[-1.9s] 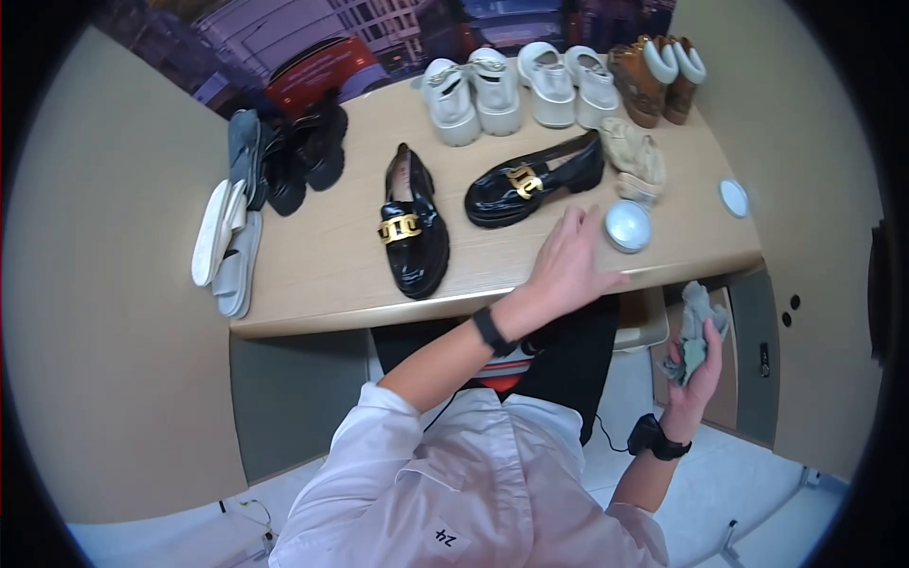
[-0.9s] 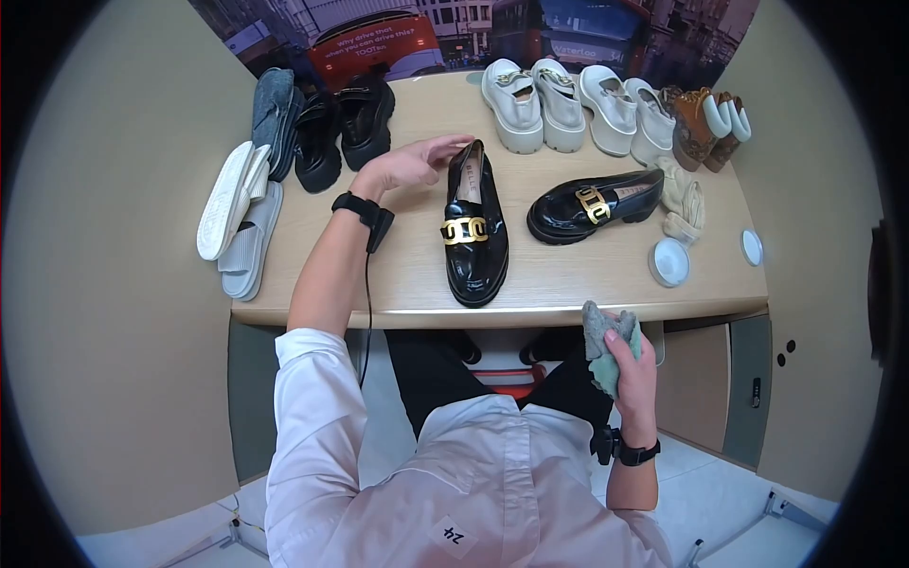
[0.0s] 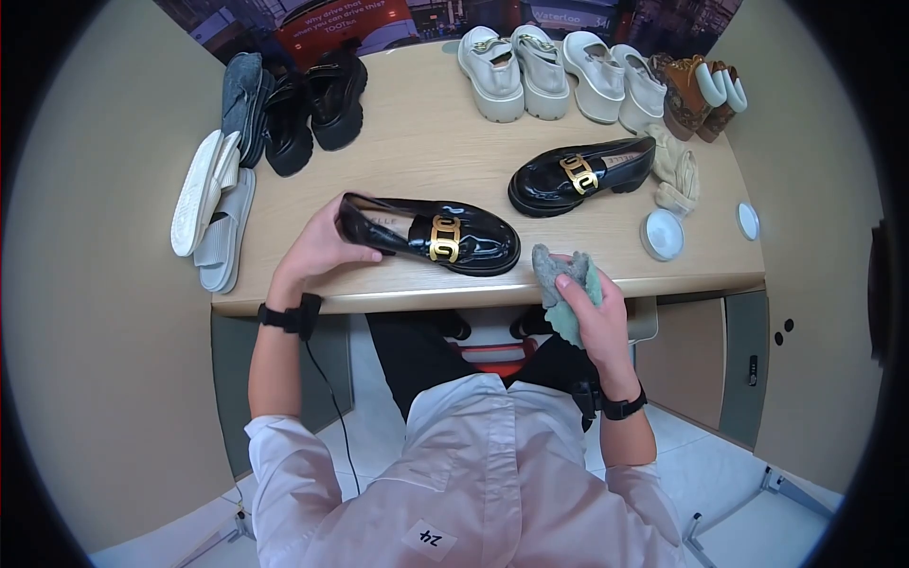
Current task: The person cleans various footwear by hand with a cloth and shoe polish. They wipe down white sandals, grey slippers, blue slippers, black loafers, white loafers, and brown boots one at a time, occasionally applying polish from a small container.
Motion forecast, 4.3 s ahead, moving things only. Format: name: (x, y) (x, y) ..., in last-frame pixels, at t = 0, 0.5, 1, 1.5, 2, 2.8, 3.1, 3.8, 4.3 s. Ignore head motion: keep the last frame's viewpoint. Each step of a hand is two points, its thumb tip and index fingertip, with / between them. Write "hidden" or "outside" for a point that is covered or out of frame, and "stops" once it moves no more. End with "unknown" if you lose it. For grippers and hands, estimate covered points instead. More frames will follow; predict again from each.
grey-green cloth: (565, 288) (531, 231) (508, 285) (532, 204) (490, 221) (516, 194) (494, 204) (516, 166) (438, 211)
black loafer with gold buckle: (430, 234) (414, 243) (414, 242) (414, 240) (414, 239) (413, 235) (413, 236) (412, 236) (403, 241)
left hand: (381, 260)/(373, 204) (372, 278)/(352, 232) stops
right hand: (560, 277)/(552, 259) (524, 232)/(526, 198) (514, 310)/(504, 266) (526, 209)/(534, 171) (496, 254)/(502, 210) (519, 210)/(518, 174) (510, 225)/(490, 182) (510, 161)/(500, 127) (465, 229)/(446, 202)

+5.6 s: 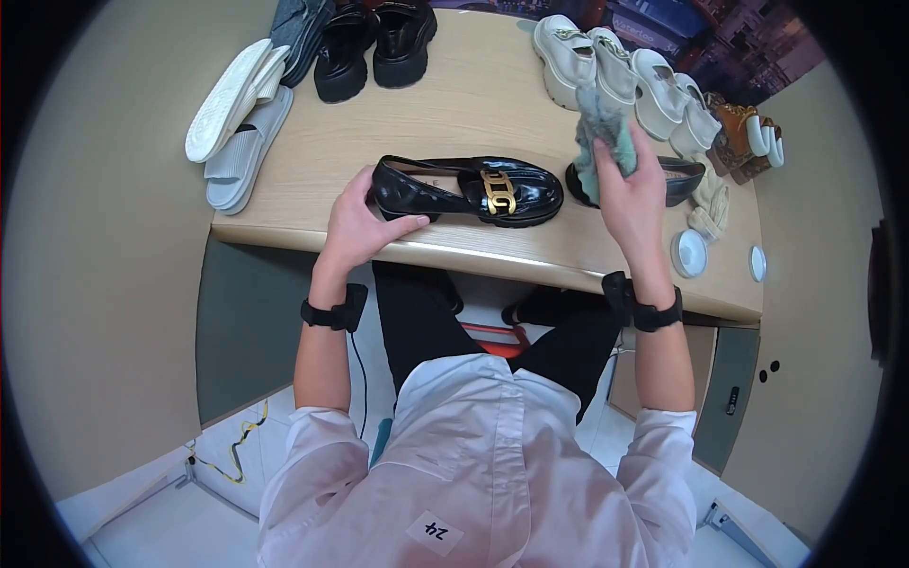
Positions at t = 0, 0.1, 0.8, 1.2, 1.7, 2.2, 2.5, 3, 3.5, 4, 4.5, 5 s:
grey-green cloth: (602, 138) (587, 147) (609, 145) (567, 169) (567, 168) (530, 208) (524, 201) (509, 198) (409, 204) (521, 191) (435, 198) (400, 233)
black loafer with gold buckle: (470, 192) (469, 192) (468, 191) (469, 190) (469, 188) (467, 186) (469, 180) (472, 179) (475, 178) (468, 182) (476, 176) (474, 173)
left hand: (424, 220)/(398, 180) (424, 220)/(398, 182) (422, 220)/(398, 181) (423, 220)/(400, 180) (424, 221)/(402, 174) (425, 222)/(404, 177) (429, 223)/(405, 179) (441, 236)/(408, 202) (428, 227)/(405, 202) (440, 235)/(407, 197) (436, 234)/(417, 194) (421, 225)/(414, 205)
right hand: (596, 146)/(604, 118) (590, 163)/(596, 125) (606, 170)/(610, 138) (581, 189)/(585, 160) (578, 190)/(583, 157) (526, 238)/(540, 203) (518, 229)/(535, 195) (494, 221)/(512, 192) (413, 233)/(415, 195) (519, 222)/(533, 182) (439, 229)/(442, 191) (433, 253)/(404, 223)

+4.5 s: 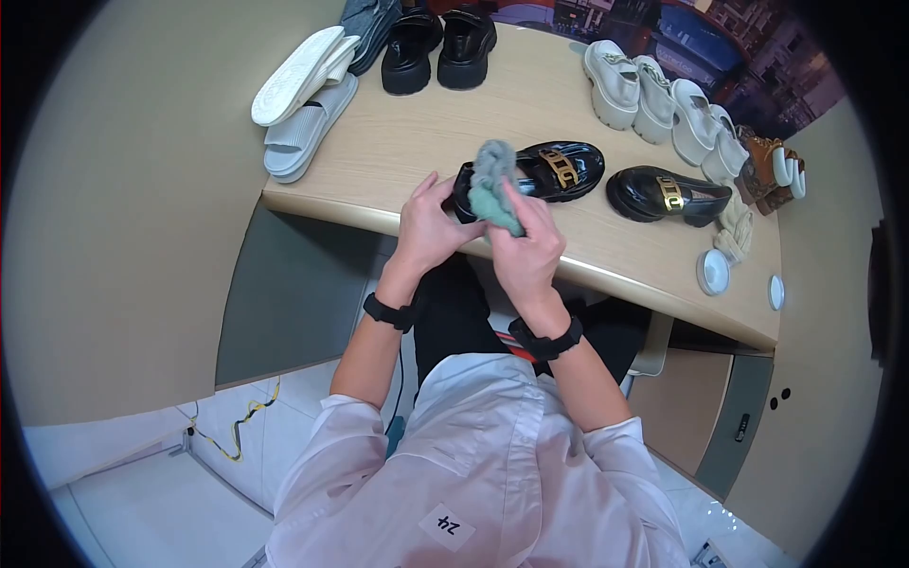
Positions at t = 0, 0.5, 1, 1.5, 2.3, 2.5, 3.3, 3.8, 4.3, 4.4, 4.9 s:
grey-green cloth: (494, 186) (459, 213) (647, 180) (594, 174) (586, 214) (546, 229) (549, 181) (552, 145) (553, 110) (553, 101) (599, 112)
black loafer with gold buckle: (530, 175) (527, 171) (527, 177) (508, 186) (519, 175) (520, 168) stops
left hand: (488, 223)/(474, 184) (474, 213)/(470, 194) (493, 225)/(471, 181) (444, 201)/(447, 160) (549, 252)/(480, 187) (538, 247)/(482, 183) (524, 245)/(490, 181) (520, 243)/(489, 178) (509, 239)/(484, 179) stops
right hand: (494, 215)/(502, 180) (486, 237)/(465, 202) (646, 192)/(653, 168) (603, 188)/(602, 167) (583, 234)/(601, 197) (551, 261)/(561, 215) (567, 209)/(566, 178) (551, 165)/(561, 155) (551, 119)/(558, 116) (550, 109)/(557, 108) (596, 102)/(595, 104)

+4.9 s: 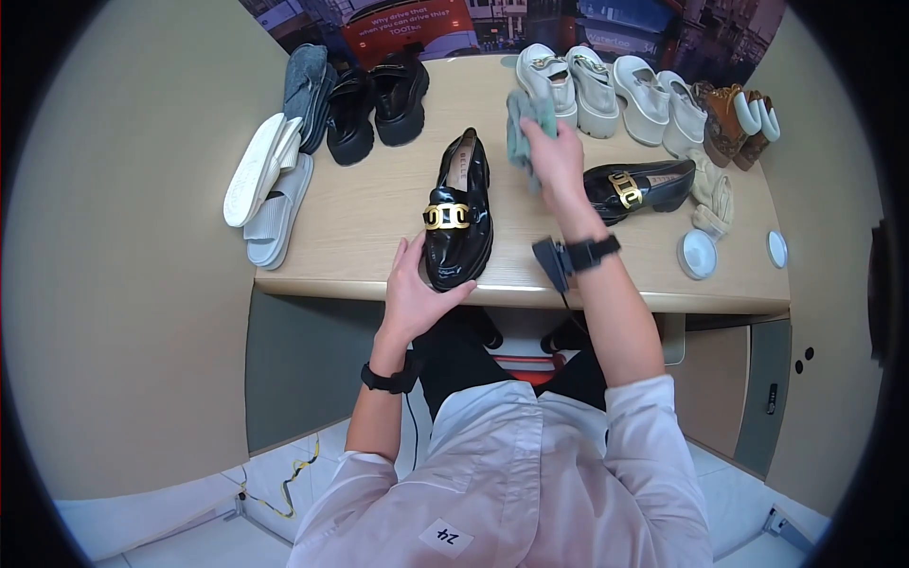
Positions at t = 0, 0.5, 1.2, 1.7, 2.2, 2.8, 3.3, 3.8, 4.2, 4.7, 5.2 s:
grey-green cloth: (528, 129) (476, 166) (482, 122) (506, 54) (508, 139) (503, 144) (511, 181) (576, 131) (497, 132) (539, 216) (544, 189)
left hand: (469, 283)/(432, 230) (468, 283)/(434, 230) (467, 286)/(435, 231) (455, 288)/(429, 232) (455, 289)/(428, 228) (454, 288)/(427, 229) (457, 289)/(432, 229) (421, 278)/(391, 217) (416, 265)/(374, 234) (394, 239)/(378, 203) (391, 231)/(380, 196)
right hand: (522, 121)/(524, 122) (479, 181)/(493, 168) (477, 132)/(491, 125) (496, 48)/(490, 49) (506, 151)/(517, 147) (495, 143)/(513, 148) (508, 170)/(510, 175) (573, 128)/(574, 121) (508, 144)/(505, 132) (540, 232)/(547, 220) (545, 209)/(554, 197)

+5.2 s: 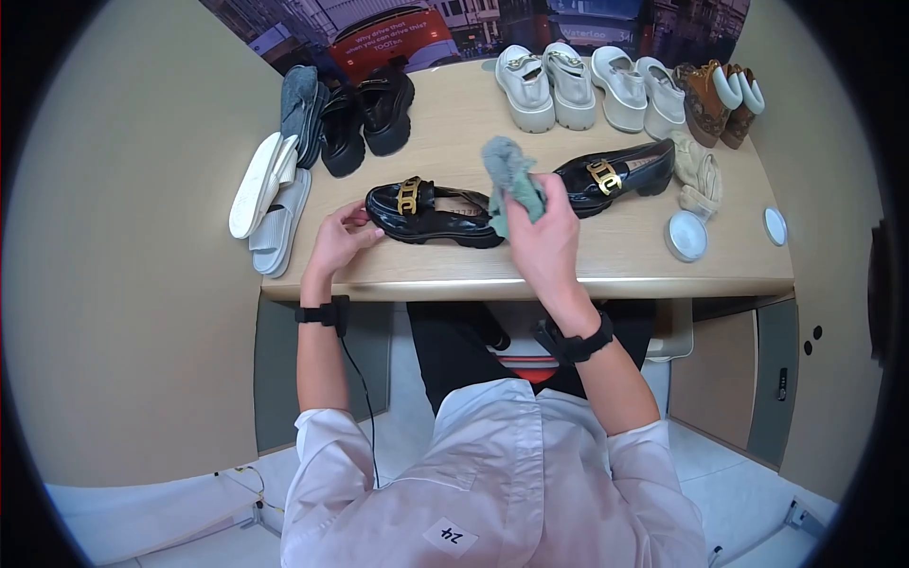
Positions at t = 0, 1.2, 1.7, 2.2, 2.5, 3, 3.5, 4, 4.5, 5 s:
grey-green cloth: (510, 180) (532, 267) (676, 319) (696, 284) (666, 177) (667, 240) (595, 283) (661, 183) (634, 153) (587, 156)
black loafer with gold buckle: (433, 214) (415, 209) stops
black loafer with gold buckle: (609, 177) (609, 177) (614, 178) (595, 196) (579, 226) (578, 218) (560, 203) (557, 203) (545, 204) (545, 202)
left hand: (381, 234)/(371, 203) (313, 217)/(314, 202) (589, 222)/(533, 153) (558, 241)/(521, 167) (537, 274)/(500, 188) (523, 226)/(505, 201) (497, 189)/(510, 187) (551, 267)/(508, 220) (536, 264)/(492, 218) (539, 257)/(498, 221)
right hand: (512, 199)/(520, 187) (529, 275)/(530, 259) (677, 328)/(677, 300) (695, 289)/(695, 265) (673, 177)/(666, 176) (674, 240)/(666, 234) (607, 284)/(602, 255) (674, 174)/(655, 160) (631, 146)/(625, 136) (611, 172)/(585, 146)

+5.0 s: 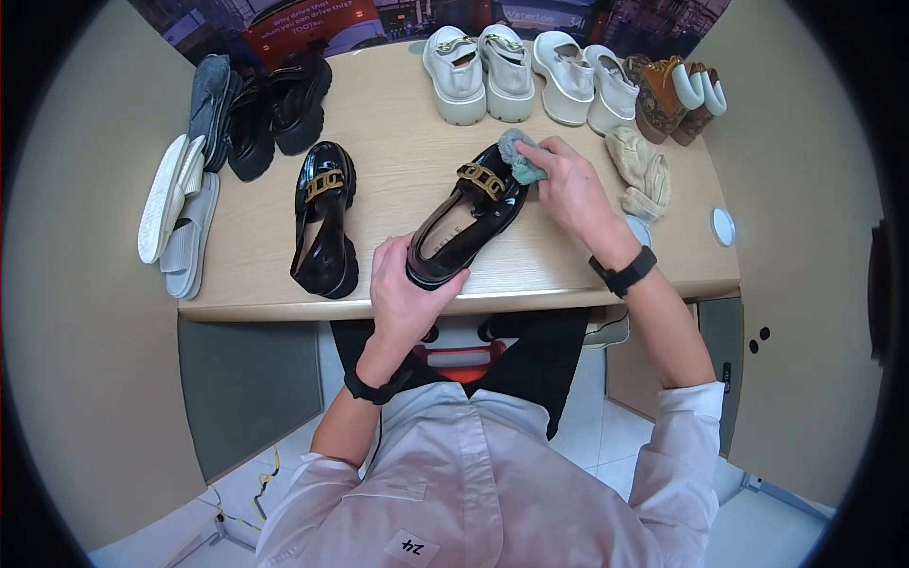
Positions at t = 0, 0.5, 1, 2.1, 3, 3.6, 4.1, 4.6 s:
grey-green cloth: (521, 156) (524, 212) (550, 145) (529, 172) (520, 147) (509, 216) (471, 266) (443, 285)
left hand: (464, 273)/(417, 235) (461, 276)/(421, 241) (464, 278)/(418, 238) (463, 274)/(418, 240) (461, 273)/(419, 239) (464, 278)/(423, 246) (453, 279)/(419, 242) (438, 270)/(417, 242)
right hand: (548, 175)/(520, 146) (543, 228)/(523, 197) (570, 151)/(550, 119) (549, 193)/(528, 167) (530, 158)/(520, 138) (516, 241)/(520, 204) (474, 289)/(478, 247) (431, 296)/(448, 264)

